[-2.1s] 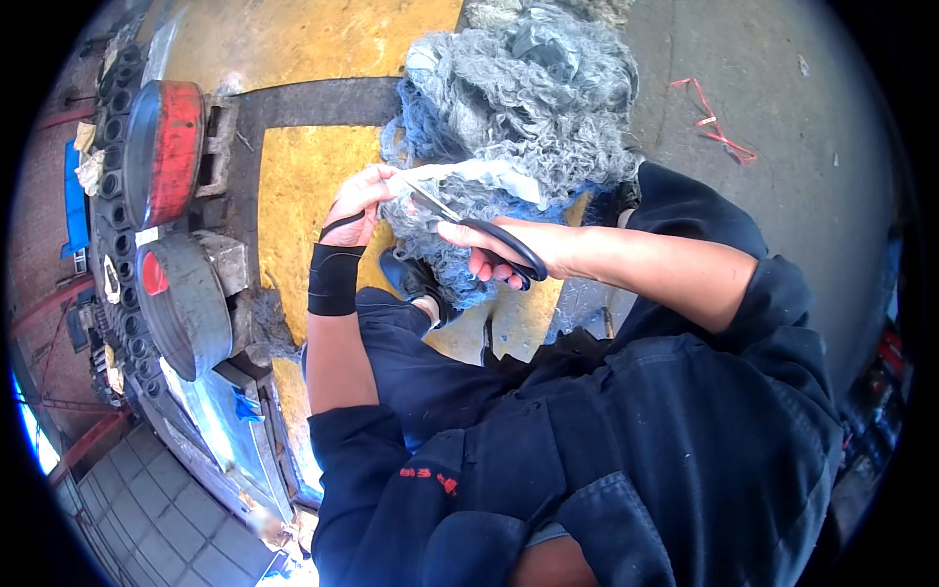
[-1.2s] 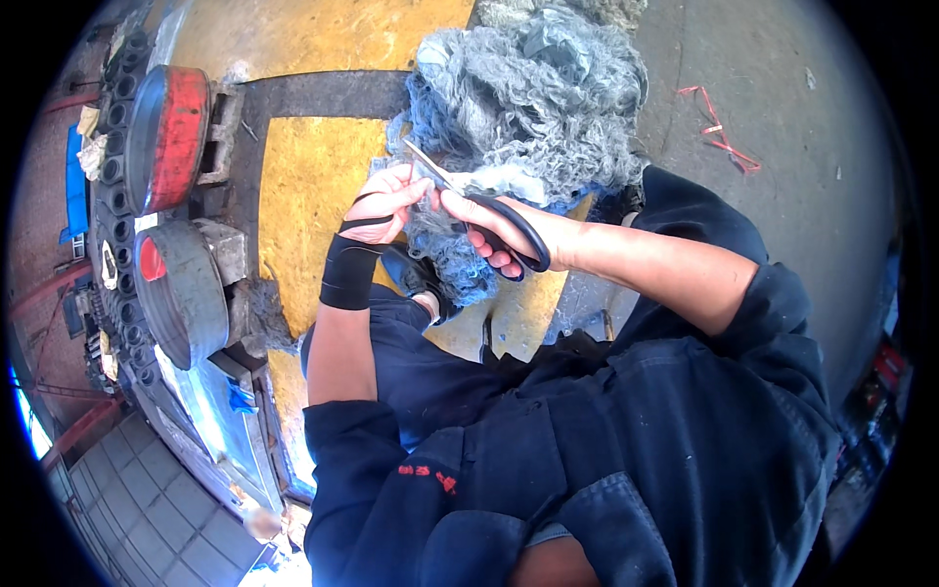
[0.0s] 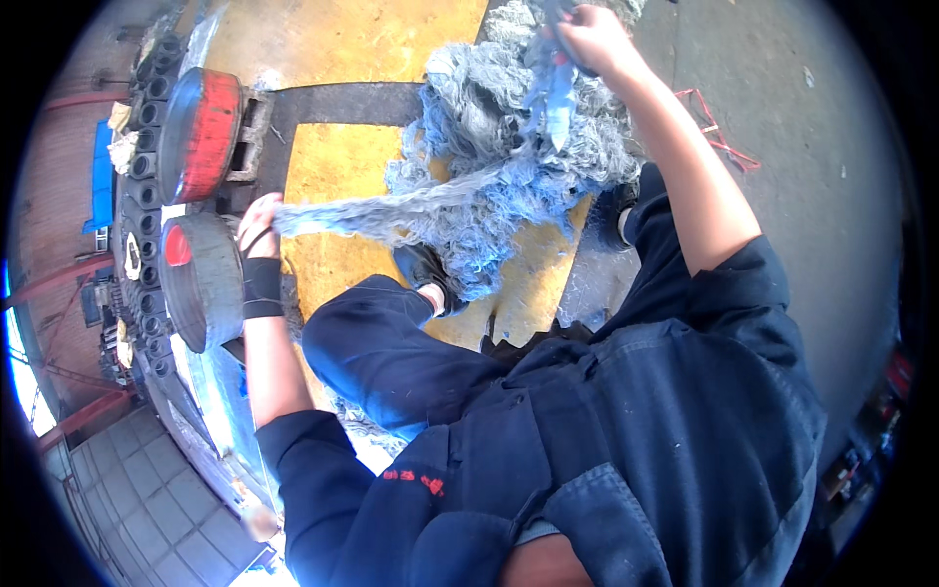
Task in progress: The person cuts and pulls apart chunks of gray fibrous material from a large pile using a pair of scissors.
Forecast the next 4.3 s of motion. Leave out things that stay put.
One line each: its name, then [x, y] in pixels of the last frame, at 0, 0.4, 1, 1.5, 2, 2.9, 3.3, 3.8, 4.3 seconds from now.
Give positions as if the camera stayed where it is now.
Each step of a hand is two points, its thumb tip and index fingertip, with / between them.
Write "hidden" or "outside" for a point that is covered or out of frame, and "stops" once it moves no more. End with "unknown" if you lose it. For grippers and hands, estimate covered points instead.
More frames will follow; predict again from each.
black-handled scissors: [565, 37] [698, 21] outside [580, 56] [484, 135] [456, 200] [455, 188] [458, 129] [439, 110]
long frayed gray-blue fabric strip: [440, 198] [433, 186] [503, 138] [544, 101] [456, 182] [451, 154] [433, 160] [428, 154] [435, 149]
small gray fiber tuft: hidden hidden hidden hidden hidden hidden hidden [429, 207] [398, 215]
left hand: [271, 203]/[276, 194] [160, 280]/[165, 277] [324, 210]/[323, 199] [478, 203]/[472, 206] [409, 212]/[413, 216] [404, 180]/[414, 180] [412, 169]/[424, 167] [406, 155]/[421, 158] [369, 168]/[375, 152]
right hand: [563, 30]/[571, 28] [687, 8]/[685, 11] outside outside [445, 123]/[494, 150] [427, 193]/[466, 230] [430, 181]/[468, 223] [432, 127]/[469, 167] [448, 127]/[466, 129]

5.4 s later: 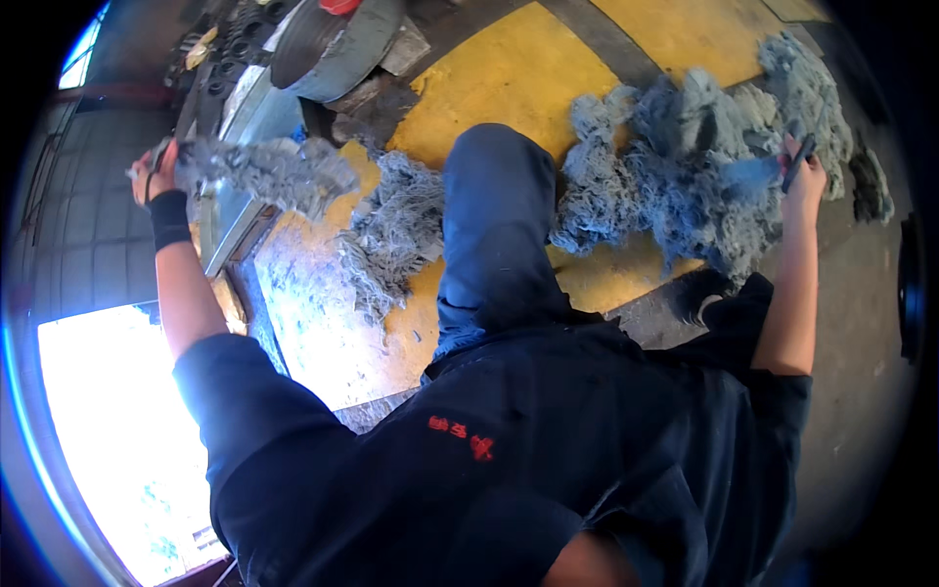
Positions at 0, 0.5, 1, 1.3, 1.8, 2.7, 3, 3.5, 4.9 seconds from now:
black-handled scissors: [798, 158] [809, 142] [811, 122] [780, 126] [767, 143] [830, 180] [816, 175] [795, 169] [751, 113]
long frayed gray-blue fabric strip: [745, 176] [762, 152] [723, 128] [533, 31] [293, 203] hidden hidden hidden hidden
fluffy gray fiber clump: hidden hidden hidden hidden hidden [609, 198] [597, 191] [597, 185] [710, 86]
left hand: [137, 163]/[150, 156] [464, 94]/[428, 45] [685, 121]/[687, 115] [491, 29]/[488, 19] [302, 212]/[277, 204] [606, 156]/[594, 151] [591, 227]/[569, 183] [590, 223]/[599, 202] [670, 30]/[686, 55]
right hand: [785, 133]/[787, 141] [801, 97]/[798, 109] [792, 103]/[783, 112] [764, 103]/[757, 104] [747, 128]/[745, 131] [847, 156]/[839, 164] [825, 145]/[820, 152] [796, 145]/[789, 154] [731, 86]/[723, 90]

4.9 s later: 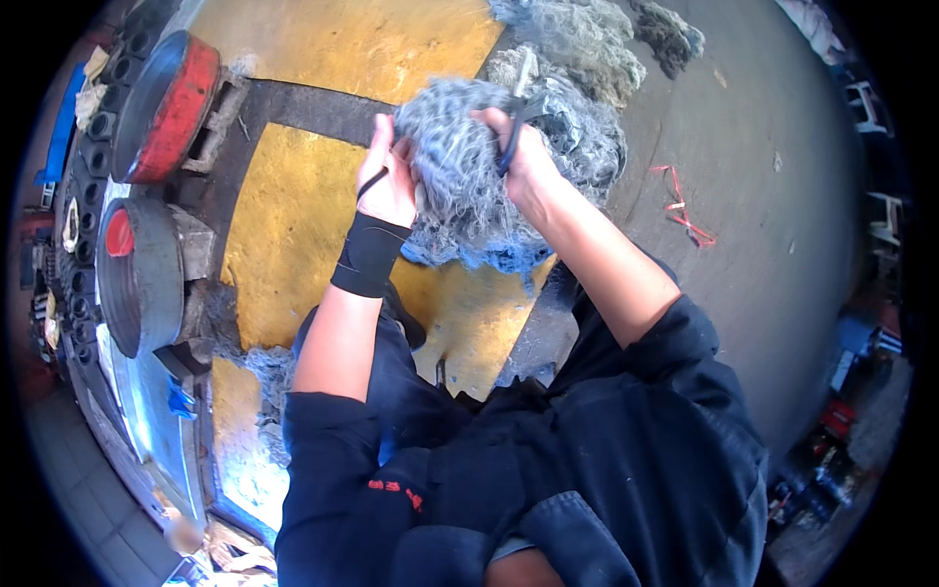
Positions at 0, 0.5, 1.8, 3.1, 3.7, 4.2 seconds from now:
black-handled scissors: [516, 125] [547, 114] [662, 107] [471, 129] [450, 165] [447, 172]
fluffy gray fiber clump: [452, 147] [471, 123] [266, 218] [405, 153] [427, 183] [436, 204]
left hand: [378, 114]/[417, 111] [493, 193]/[437, 108] [236, 200]/[257, 188] [402, 158]/[375, 121] [450, 197]/[435, 151] [455, 223]/[452, 186]
right hand: [479, 115]/[473, 122] [516, 99]/[489, 103] [641, 79]/[639, 83] [437, 150]/[445, 142] [432, 152]/[417, 193] [428, 172]/[425, 205]

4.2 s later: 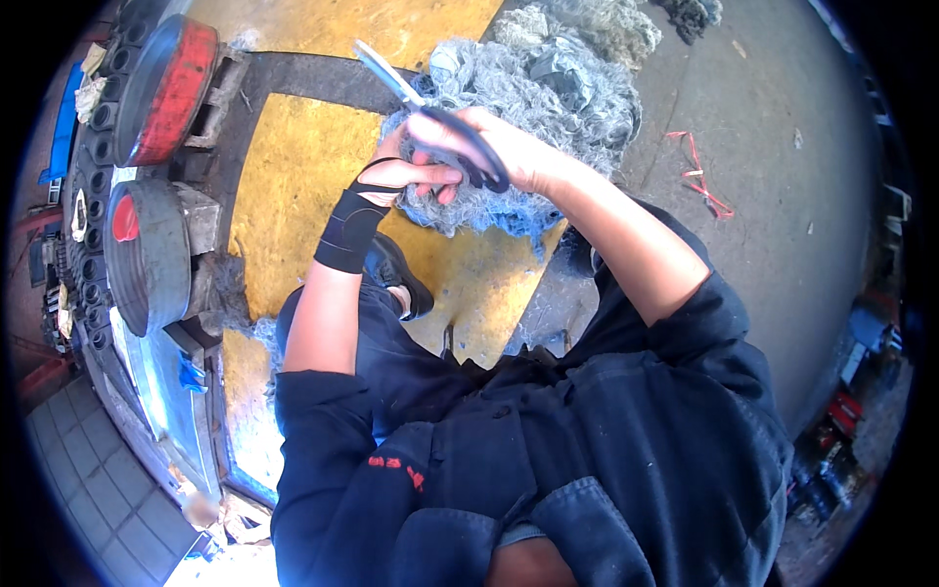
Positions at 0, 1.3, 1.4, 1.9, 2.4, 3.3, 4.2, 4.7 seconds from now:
black-handled scissors: [440, 125] [510, 87] [513, 91] [600, 60] [685, 86] [645, 72] [457, 103] [487, 74]
fluffy gray fiber clump: [428, 158] [193, 344] [216, 407] hidden hidden hidden hidden hidden
blue-gray fiber ball: hidden hidden hidden hidden hidden [459, 155] [347, 118] [422, 92]
left hand: [453, 179]/[451, 142] [178, 382]/[187, 353] [206, 437]/[213, 412] [240, 461]/[247, 440] [425, 162]/[398, 128] [442, 145]/[435, 136] [267, 114]/[305, 84] [421, 103]/[442, 87]
right hand: [418, 124]/[420, 161] [479, 74]/[482, 101] [483, 80]/[490, 105] [571, 33]/[556, 59] [678, 46]/[674, 62] [643, 35]/[628, 45] [427, 78]/[402, 115] [447, 85]/[441, 77]

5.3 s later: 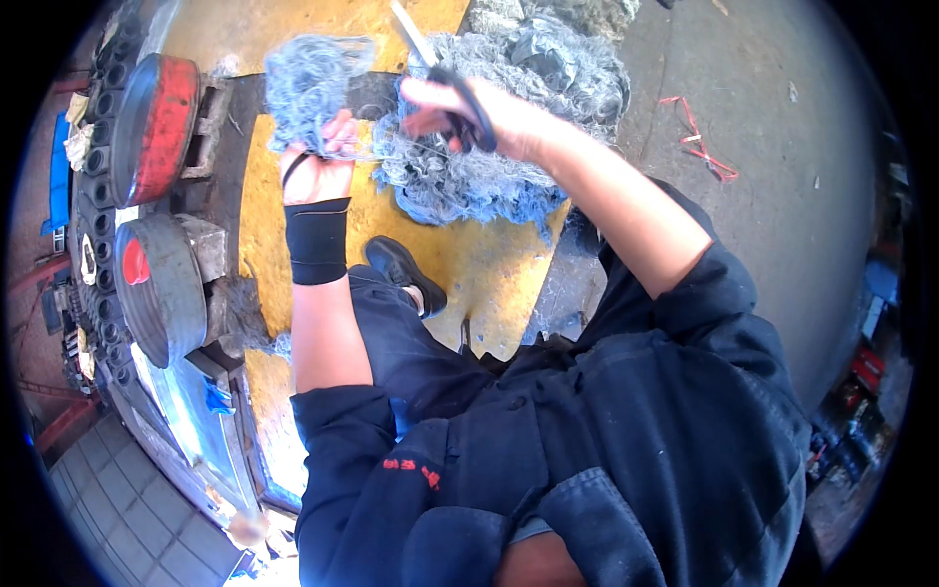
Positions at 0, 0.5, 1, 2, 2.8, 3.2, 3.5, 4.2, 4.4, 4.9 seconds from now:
black-handled scissors: [452, 91] [481, 76] [482, 106] [532, 77] [631, 43] [670, 56] [664, 51] [622, 34] [607, 29] [599, 36]
blue-gray fiber ball: [312, 88] [284, 126] [410, 102] [285, 470] hidden hidden hidden hidden hidden hidden
tangled gray fiber chunk with fabric scrap: hidden hidden hidden hidden hidden hidden hidden [483, 99] [470, 116] [476, 120]
left hand: [305, 119]/[317, 106] [305, 139]/[278, 116] [390, 150]/[382, 105] [297, 467]/[275, 474] [401, 162]/[390, 152] [497, 95]/[493, 57] [492, 133]/[485, 103] [424, 117]/[437, 83] [407, 143]/[412, 117] [422, 103]/[431, 89]
right hand: [410, 87]/[416, 113] [453, 92]/[470, 90] [459, 98]/[459, 105] [499, 92]/[499, 86] outside/[612, 15] [659, 21]/[659, 34] [649, 17]/[643, 26] [594, 20]/[602, 30] [583, 24]/[593, 35] [573, 22]/[575, 35]

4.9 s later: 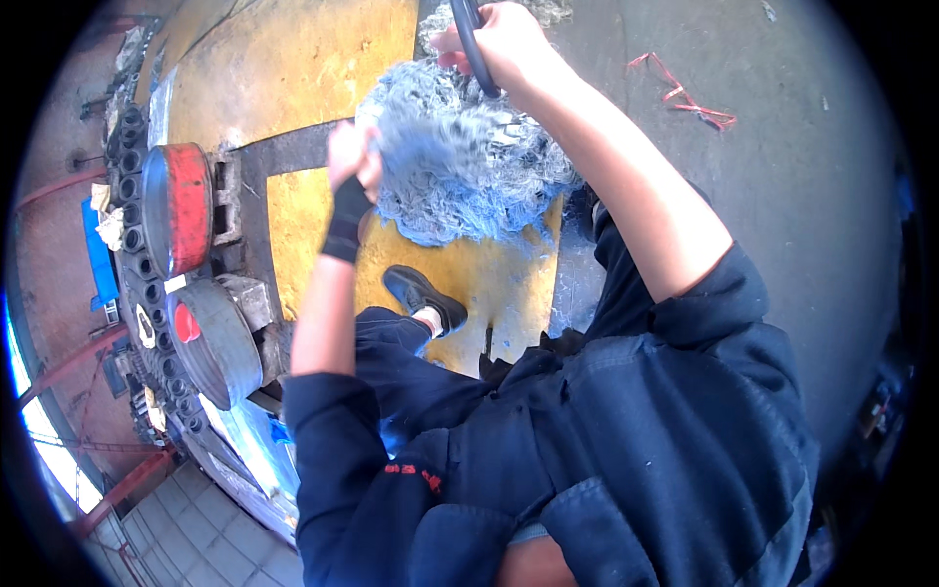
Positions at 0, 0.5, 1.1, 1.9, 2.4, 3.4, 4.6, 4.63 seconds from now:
black-handled scissors: [471, 38] [465, 38] [453, 68] [394, 120] [399, 128] [421, 96] [450, 72] [457, 70]
tangled gray fiber chunk with fabric scrap: [423, 150] [434, 163] [443, 174] [336, 207] [344, 199] [362, 188] [368, 195] [367, 197]
left hand: [370, 150]/[373, 136] [404, 71]/[393, 43] [447, 195]/[435, 173] [283, 217]/[284, 188] [296, 186]/[325, 154] [305, 182]/[335, 160] [306, 208]/[324, 200] [299, 216]/[317, 207]
right hand: [436, 40]/[450, 48] [441, 35]/[459, 46] [425, 57]/[451, 84] [357, 144]/[394, 147] [390, 146]/[405, 132] [385, 116]/[399, 110] [416, 86]/[434, 89] [421, 75]/[439, 79]

